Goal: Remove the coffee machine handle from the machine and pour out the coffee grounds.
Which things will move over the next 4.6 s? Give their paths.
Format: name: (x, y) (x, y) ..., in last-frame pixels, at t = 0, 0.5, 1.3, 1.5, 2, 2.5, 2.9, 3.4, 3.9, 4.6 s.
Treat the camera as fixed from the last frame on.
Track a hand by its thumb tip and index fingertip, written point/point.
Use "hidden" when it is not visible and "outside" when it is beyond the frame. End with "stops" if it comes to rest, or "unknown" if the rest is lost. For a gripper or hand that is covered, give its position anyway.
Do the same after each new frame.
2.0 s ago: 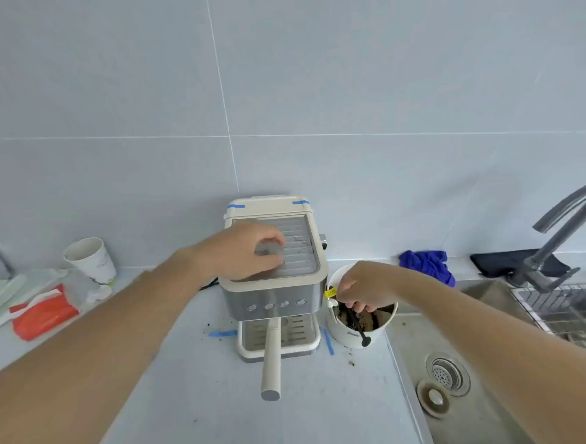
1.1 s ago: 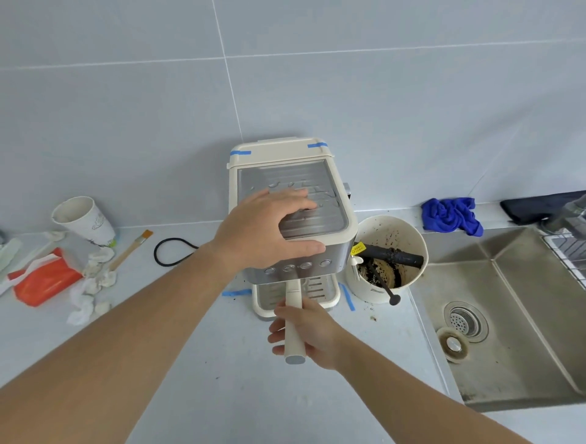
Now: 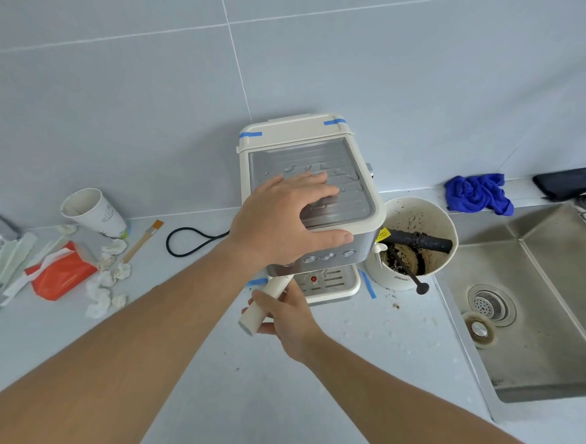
cream-handled metal portafilter: (277, 287) (279, 287) (325, 332) (345, 345) (422, 365) (507, 338) (517, 269) (503, 250) (471, 244) (476, 236)
left hand: (350, 232)/(338, 186) (351, 233)/(337, 185) (348, 233)/(338, 186) (347, 231)/(336, 186) (344, 231)/(335, 184) (343, 223)/(332, 183) stops
right hand: (252, 295)/(260, 282) (253, 293)/(262, 284) (299, 360)/(303, 344) (322, 381)/(320, 359) (404, 408)/(374, 365) (472, 371)/(424, 325) (478, 301)/(449, 270) (465, 268)/(456, 251) (459, 274)/(458, 235) (462, 269)/(463, 227)

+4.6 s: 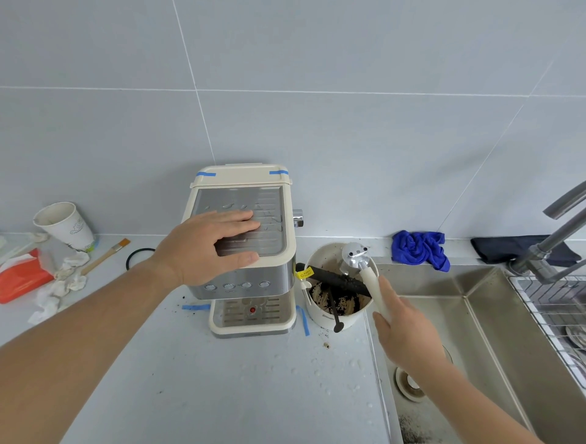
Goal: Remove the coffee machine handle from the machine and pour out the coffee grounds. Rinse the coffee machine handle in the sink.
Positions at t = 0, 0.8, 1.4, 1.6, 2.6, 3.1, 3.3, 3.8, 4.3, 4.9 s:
cream-handled metal portafilter: (371, 281) (379, 282) (414, 287) (438, 291) (489, 289) (496, 291) (493, 294) (491, 292) (496, 285) (504, 281)
left hand: (254, 253)/(260, 221) (267, 247)/(263, 223) (356, 263)/(359, 257) (413, 284)/(416, 286) (492, 279)/(493, 282) (499, 284)/(503, 287) (496, 287)/(500, 289) (495, 284)/(496, 285) (500, 277)/(503, 276) (509, 275)/(512, 276)
right hand: (376, 313)/(380, 274) (385, 312)/(384, 286) (418, 299)/(405, 295) (444, 301)/(423, 301) (509, 310)/(498, 300) outside outside outside/(584, 261) outside outside

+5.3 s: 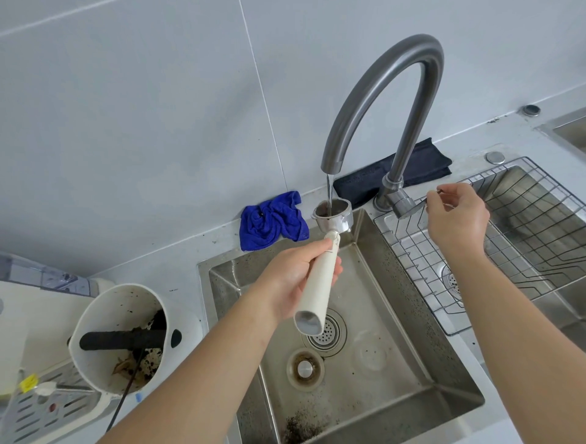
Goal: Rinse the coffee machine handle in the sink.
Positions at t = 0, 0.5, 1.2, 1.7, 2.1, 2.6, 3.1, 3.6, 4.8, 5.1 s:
cream-handled metal portafilter: (325, 260) (308, 271) (282, 254) (303, 252) (316, 247) (321, 263) (297, 275) (296, 285) (329, 234) (333, 231)
left hand: (334, 241)/(341, 254) (322, 260)/(318, 267) (288, 252)/(296, 252) (309, 241)/(319, 235) (324, 236)/(332, 228) (327, 251)/(335, 252) (314, 279)/(309, 260) (308, 284)/(314, 276) (333, 223)/(338, 228) (339, 216)/(343, 224)

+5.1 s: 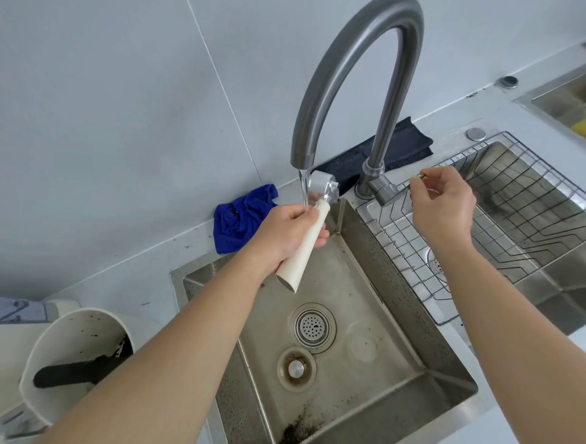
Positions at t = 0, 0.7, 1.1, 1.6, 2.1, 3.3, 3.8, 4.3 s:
cream-handled metal portafilter: (313, 227) (288, 268) (278, 268) (267, 258) (291, 254) (265, 252) (278, 259) (284, 275)
left hand: (318, 211)/(323, 218) (302, 257)/(312, 252) (294, 275)/(298, 260) (280, 265)/(279, 240) (301, 257)/(299, 235) (274, 259)/(281, 236) (292, 261)/(293, 240) (293, 269)/(297, 249)

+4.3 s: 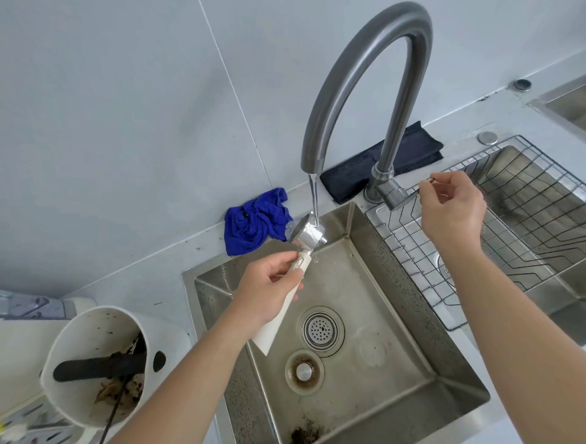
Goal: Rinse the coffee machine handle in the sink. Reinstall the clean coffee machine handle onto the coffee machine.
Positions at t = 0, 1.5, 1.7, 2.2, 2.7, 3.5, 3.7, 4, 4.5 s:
cream-handled metal portafilter: (293, 277) (285, 297) (285, 296) (281, 297) (274, 301) (282, 297) (280, 299) (274, 308) (263, 361)
left hand: (302, 272)/(306, 252) (286, 279)/(300, 283) (286, 278)/(303, 286) (281, 278)/(300, 288) (278, 284)/(282, 278) (297, 287)/(283, 265) (288, 279)/(288, 269) (277, 290)/(278, 274) (261, 338)/(263, 323)
right hand: (426, 180)/(428, 176) (421, 170)/(423, 162) (420, 170)/(422, 164) (419, 178)/(430, 160) (349, 247)/(360, 280) (276, 356)/(274, 338) (281, 358)/(274, 342) (283, 371)/(275, 354) (272, 432)/(266, 402)

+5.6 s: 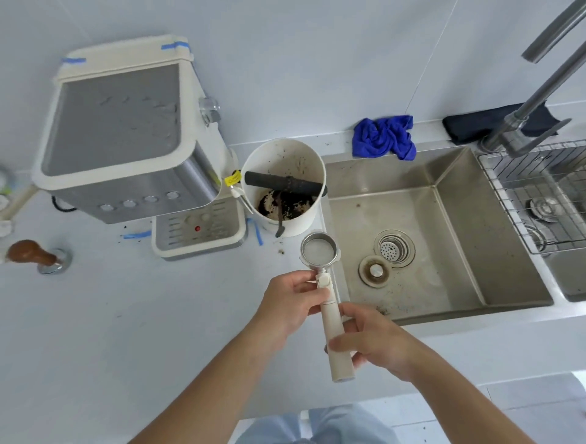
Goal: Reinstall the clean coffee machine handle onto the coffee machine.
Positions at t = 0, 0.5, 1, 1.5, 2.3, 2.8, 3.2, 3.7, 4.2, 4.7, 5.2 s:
cream-handled metal portafilter: (329, 303) (266, 322) (218, 319) (202, 287) (188, 245) (174, 231) (162, 233) (141, 232) (119, 227) (153, 234) (174, 235)
left hand: (328, 292)/(328, 276) (266, 309)/(266, 293) (208, 303)/(214, 288) (76, 196)/(86, 184) (141, 129)/(152, 100) (139, 127)/(153, 100) (140, 126)/(152, 100) (141, 125)/(152, 100) (139, 123)/(150, 99) (149, 157)/(163, 107) (148, 165)/(162, 107)
right hand: (329, 345)/(322, 324) (265, 371)/(261, 342) (209, 368)/(213, 337) (195, 331)/(197, 310) (184, 284)/(181, 260) (162, 264)/(164, 238) (145, 267)/(152, 244) (105, 253)/(131, 230) (84, 237)/(115, 213) (126, 264)/(137, 236) (152, 269)/(158, 241)

